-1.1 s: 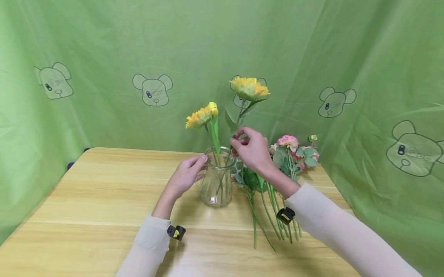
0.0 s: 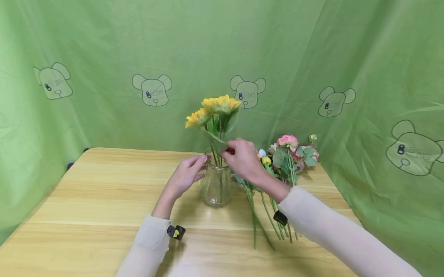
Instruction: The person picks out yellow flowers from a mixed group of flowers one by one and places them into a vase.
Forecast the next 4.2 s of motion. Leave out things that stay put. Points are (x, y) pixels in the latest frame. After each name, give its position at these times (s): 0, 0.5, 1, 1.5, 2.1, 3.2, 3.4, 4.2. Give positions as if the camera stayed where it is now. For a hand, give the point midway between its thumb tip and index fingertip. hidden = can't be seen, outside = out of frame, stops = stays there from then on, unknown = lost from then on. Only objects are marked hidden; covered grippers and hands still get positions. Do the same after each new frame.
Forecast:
orange-yellow tulip: (264, 197) (264, 197) (264, 197) (264, 197) (264, 197) (264, 191) (264, 191) (267, 179)
right hand: (232, 153) (231, 152) (241, 146) (268, 146) (276, 168) (272, 192) (274, 190) (275, 178)

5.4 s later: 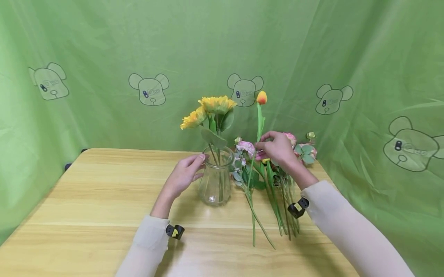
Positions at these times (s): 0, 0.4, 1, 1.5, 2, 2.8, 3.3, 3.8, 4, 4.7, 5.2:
orange-yellow tulip: (258, 144) (262, 136) (266, 120) (251, 129) (236, 138) (226, 148) stops
right hand: (267, 143) (271, 134) (277, 115) (259, 129) (244, 141) (236, 154) (239, 150) (240, 149) (243, 149) (263, 150) (278, 176)

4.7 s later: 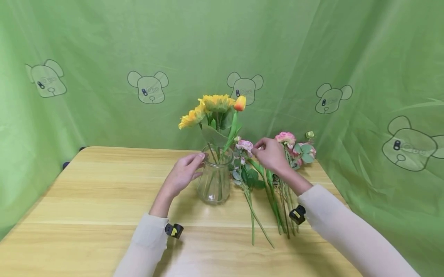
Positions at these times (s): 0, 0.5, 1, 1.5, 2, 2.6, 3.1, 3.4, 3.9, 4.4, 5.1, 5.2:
yellow tulip: (272, 192) (272, 192) (272, 192) (272, 191) (270, 189) (265, 171) (263, 151) (263, 141) (267, 128) (273, 116) (240, 130) (235, 135)
right hand: (263, 149) (277, 175) (279, 188) (282, 189) (282, 189) (275, 169) (273, 150) (272, 141) (275, 128) (281, 114) (248, 133) (245, 136)

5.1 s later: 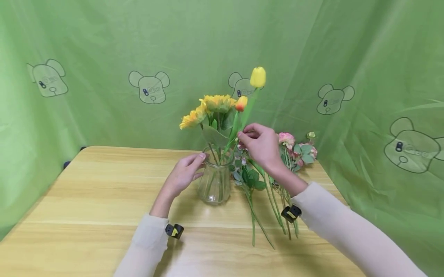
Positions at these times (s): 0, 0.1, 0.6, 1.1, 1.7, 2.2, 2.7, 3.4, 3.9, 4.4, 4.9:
yellow tulip: (241, 131) (236, 136) (229, 144) (227, 149) (225, 153) stops
right hand: (249, 134) (246, 137) (239, 145) (240, 149) (237, 150) (241, 148) (243, 154) (243, 160) (242, 160) (242, 159) (241, 169)

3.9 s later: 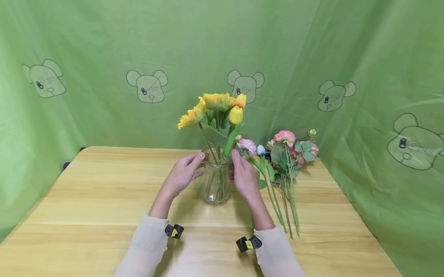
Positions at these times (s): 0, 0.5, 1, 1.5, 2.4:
yellow tulip: (226, 152) (226, 152) (226, 152) (226, 152) (226, 143)
clear glass vase: (215, 176) (215, 176) (215, 176) (216, 176) (217, 166)
left hand: (215, 153) (216, 153) (214, 162) (214, 173) (215, 168)
right hand: (242, 159) (242, 158) (241, 168) (239, 177) (238, 168)

